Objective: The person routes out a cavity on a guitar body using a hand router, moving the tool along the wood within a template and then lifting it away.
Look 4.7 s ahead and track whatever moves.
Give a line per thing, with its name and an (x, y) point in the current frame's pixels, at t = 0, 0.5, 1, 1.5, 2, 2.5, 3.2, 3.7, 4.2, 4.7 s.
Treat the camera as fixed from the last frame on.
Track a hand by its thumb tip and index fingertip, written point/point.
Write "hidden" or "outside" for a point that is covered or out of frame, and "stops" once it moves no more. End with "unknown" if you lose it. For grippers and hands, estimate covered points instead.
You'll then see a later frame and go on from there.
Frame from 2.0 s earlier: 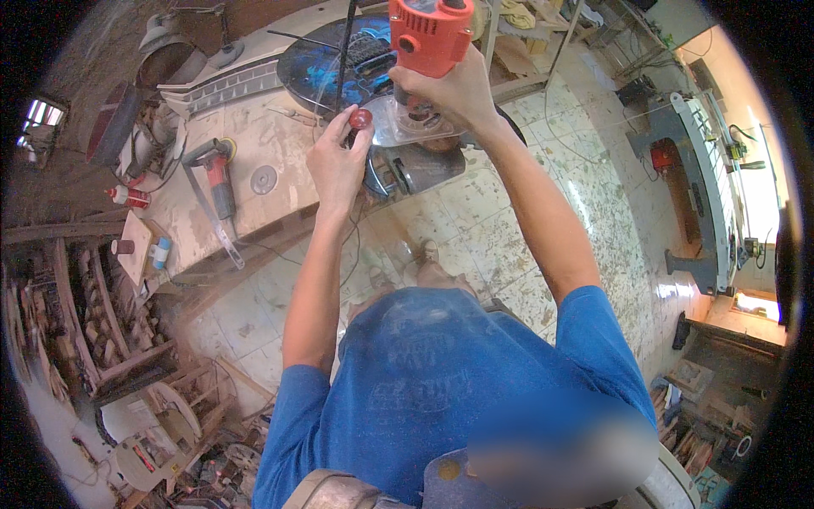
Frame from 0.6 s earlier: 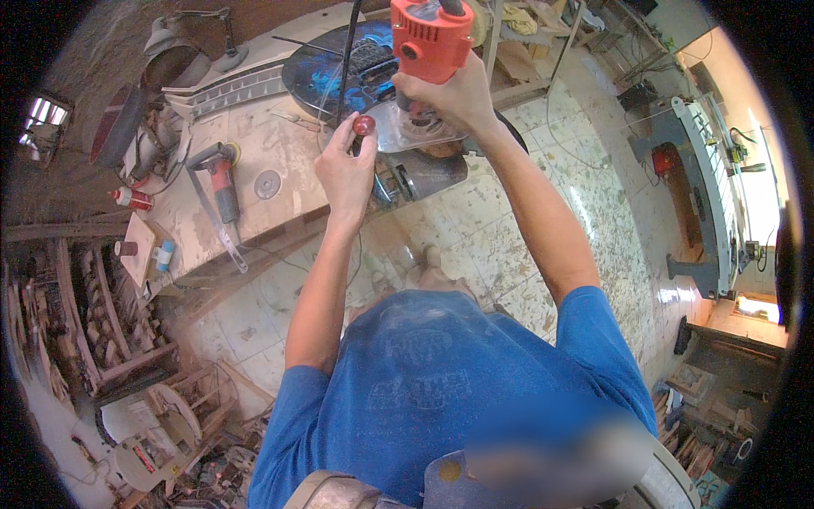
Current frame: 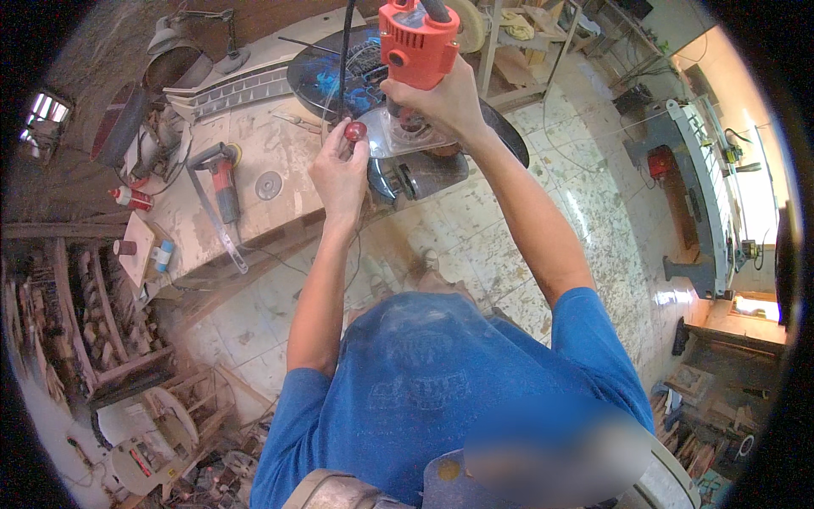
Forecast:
orange hand router with clear base: (416, 79) (439, 85) (425, 75) (444, 88) (461, 103) (460, 99) (460, 96) (469, 104) (470, 100) (458, 81)
left hand: (362, 136)/(349, 120) (376, 142)/(364, 125) (372, 132)/(358, 118) (384, 138)/(371, 119) (392, 137)/(382, 119) (393, 133)/(381, 115) (394, 130)/(379, 113) (401, 138)/(386, 117) (402, 133)/(386, 115) (399, 124)/(377, 105)
right hand: (382, 91)/(401, 55) (397, 99)/(417, 63) (395, 88)/(405, 68) (409, 106)/(422, 73) (424, 108)/(442, 81) (421, 106)/(438, 80) (422, 102)/(439, 76) (429, 112)/(451, 79) (432, 104)/(449, 78) (427, 91)/(441, 71)

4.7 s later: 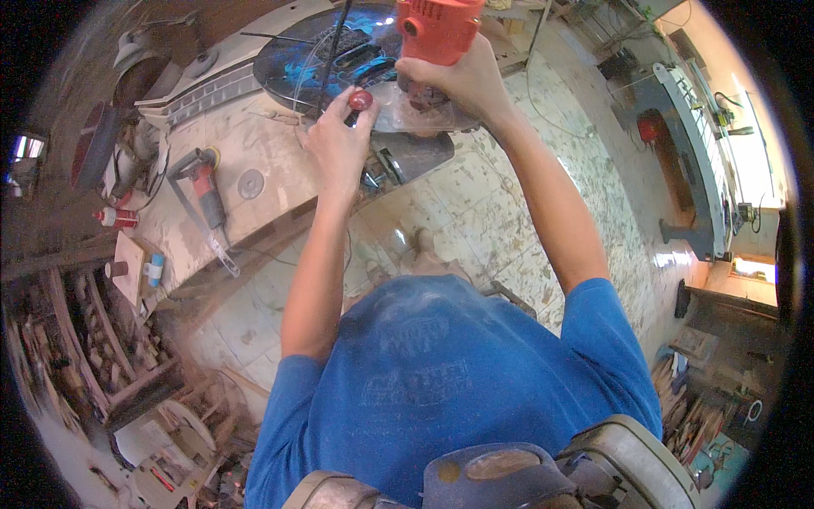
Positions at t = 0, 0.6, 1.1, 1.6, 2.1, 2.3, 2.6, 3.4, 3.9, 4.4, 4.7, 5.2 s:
orange hand router with clear base: (434, 56) (423, 49) (425, 70) (423, 85) (420, 87) (421, 84) (411, 90) (419, 90) (420, 87) (423, 91) (428, 82) (428, 81)
left hand: (376, 107)/(350, 90) (366, 107)/(348, 86) (370, 104)/(363, 83) (372, 107)/(366, 85) (369, 104)/(364, 83) (368, 104)/(365, 83) (366, 104)/(363, 82) (369, 104)/(366, 81) stops
right hand: (401, 70)/(414, 47) (390, 67)/(405, 40) (410, 103)/(433, 55) (457, 155)/(465, 130) (454, 155)/(461, 130) (456, 151)/(464, 126) (450, 159)/(457, 133) (452, 159)/(461, 134) (454, 158)/(464, 134) (457, 160)/(464, 138) (464, 148)/(471, 125) (466, 143)/(473, 118)

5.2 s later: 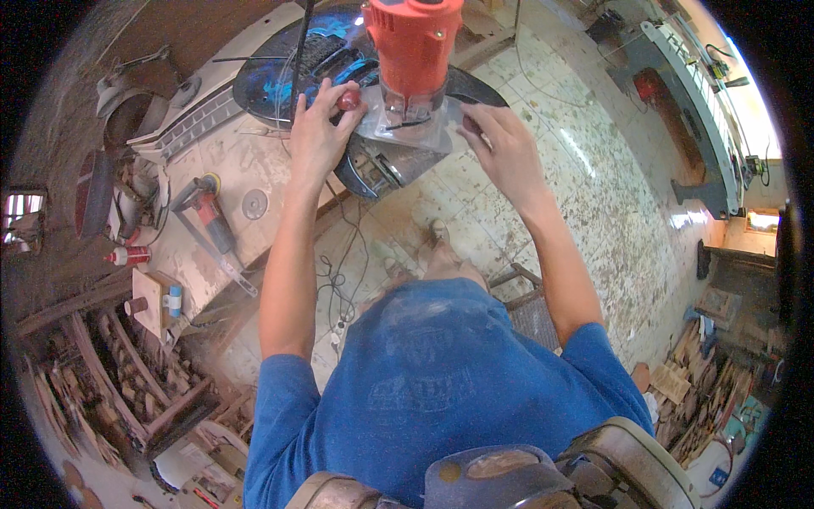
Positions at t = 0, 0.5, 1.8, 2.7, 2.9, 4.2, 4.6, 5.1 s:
orange hand router with clear base: (412, 76) (413, 82) (399, 93) (405, 91) (418, 92) (423, 79) (408, 57) (432, 67)
right hand: (462, 135)/(465, 109) (464, 145)/(466, 120) (448, 168)/(454, 144) (455, 165)/(461, 140) (462, 162)/(468, 137) (473, 144)/(474, 119) (461, 104)/(459, 83) (477, 122)/(475, 97)

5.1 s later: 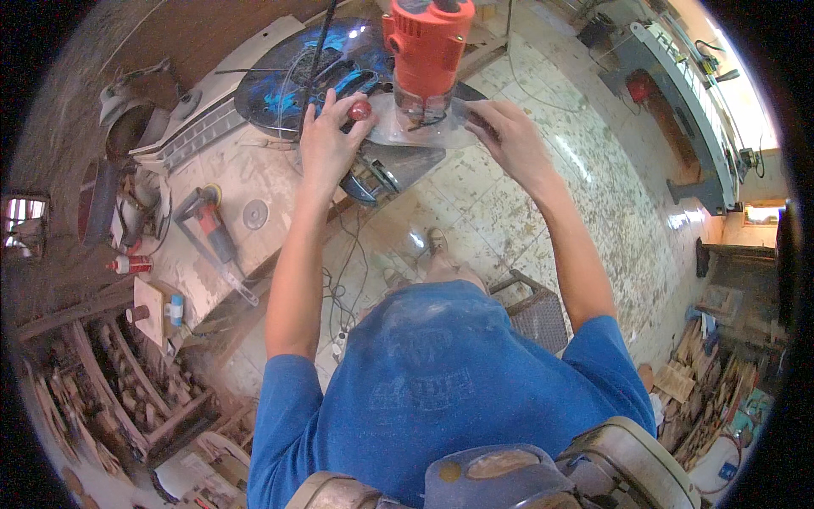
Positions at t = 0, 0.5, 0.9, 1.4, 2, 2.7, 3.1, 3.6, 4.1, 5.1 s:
orange hand router with clear base: (425, 76) (425, 73) (401, 61) (390, 55) (415, 61) (436, 71) (429, 67) (404, 56) (401, 51) (393, 51)
left hand: (374, 118)/(361, 98) (373, 116)/(359, 95) (356, 103)/(341, 84) (350, 101)/(332, 84) (369, 113)/(355, 93) (381, 121)/(371, 98) (375, 114)/(362, 89) (358, 103)/(339, 79) (355, 98)/(335, 78) (349, 101)/(328, 81)
right hand: (469, 128)/(466, 104) (469, 125)/(467, 103) (449, 107)/(448, 86) (438, 102)/(436, 77) (387, 88)/(396, 62) (406, 96)/(416, 71) (399, 90)/(407, 66) (374, 75)/(387, 53) (371, 72)/(382, 49) (364, 74)/(377, 49)

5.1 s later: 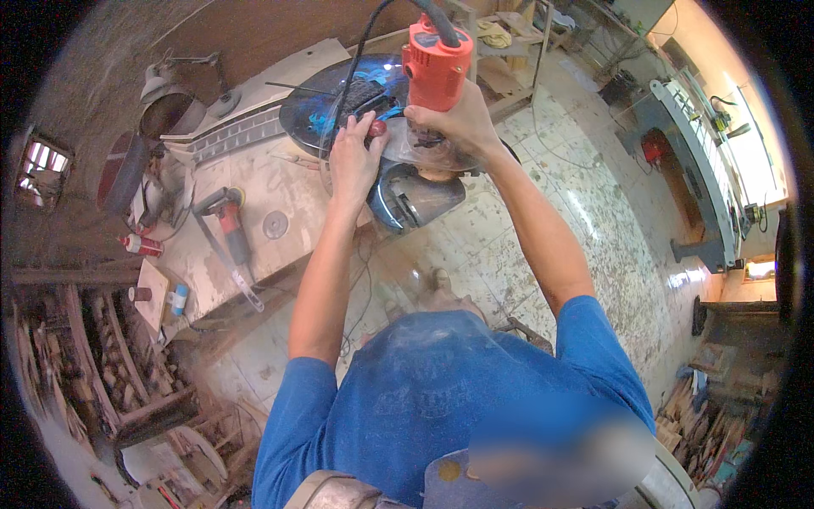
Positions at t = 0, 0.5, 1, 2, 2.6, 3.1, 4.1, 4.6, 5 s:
orange hand router with clear base: (434, 95) (440, 96) (461, 110) (432, 93) (386, 16) (244, 127) (376, 46) stops
left hand: (386, 134)/(369, 112) (392, 133)/(376, 109) (406, 148)/(393, 121) (384, 131)/(371, 112) (292, 68)/(286, 30) (139, 226)/(128, 212) (282, 95)/(244, 83) (445, 169)/(428, 161) (457, 175)/(436, 171)
right hand: (407, 113)/(421, 92) (414, 112)/(426, 89) (433, 128)/(443, 105) (407, 111)/(419, 82) (351, 33)/outside (283, 81)/(246, 50) outside (399, 0)/outside (403, 16)/outside

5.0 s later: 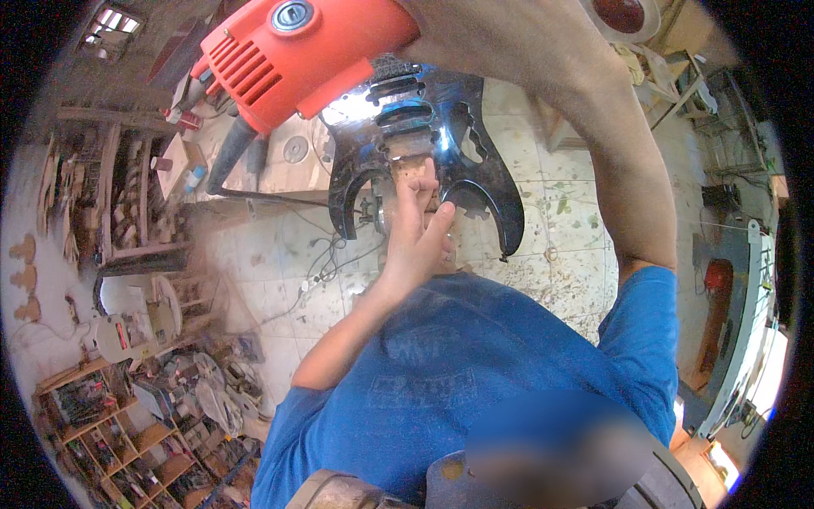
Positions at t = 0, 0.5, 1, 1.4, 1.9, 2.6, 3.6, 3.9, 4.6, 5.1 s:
orange hand router with clear base: (337, 38) (321, 45) (444, 107) (479, 117) (478, 117) (474, 101) (478, 107) (471, 99) (487, 134) (464, 99)
left hand: (447, 206)/(431, 187) (277, 157)/(291, 133) (379, 167)/(363, 113) (407, 147)/(403, 109) (411, 139)/(407, 108) (407, 125)/(400, 94) (410, 127)/(404, 96) (405, 122)/(402, 94) (415, 146)/(411, 114) (276, 84)/(290, 45)
right hand: outside (301, 65)/outside (371, 139)/(406, 93) (415, 135)/(445, 107) (421, 130)/(446, 106) (415, 117)/(445, 84) (416, 119)/(442, 95) (410, 117)/(440, 83) (424, 147)/(455, 123) (391, 119)/(443, 44)

